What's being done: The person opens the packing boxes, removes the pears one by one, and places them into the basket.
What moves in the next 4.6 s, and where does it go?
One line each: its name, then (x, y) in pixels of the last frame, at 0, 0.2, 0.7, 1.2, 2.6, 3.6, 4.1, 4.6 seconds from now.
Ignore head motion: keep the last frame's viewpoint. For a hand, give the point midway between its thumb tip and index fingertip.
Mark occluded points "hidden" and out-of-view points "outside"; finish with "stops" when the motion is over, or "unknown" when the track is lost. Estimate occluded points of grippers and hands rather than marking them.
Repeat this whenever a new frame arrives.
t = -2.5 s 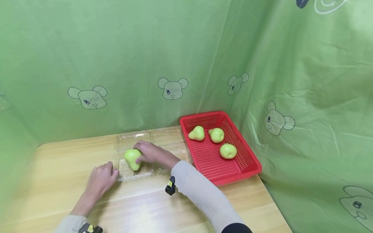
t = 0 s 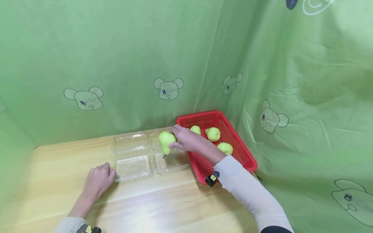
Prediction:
green pear: (167, 141) (172, 140) (187, 137) (197, 136) (207, 140) (206, 145) stops
right hand: (178, 140) (184, 138) (200, 136) (210, 135) (218, 139) (217, 145) stops

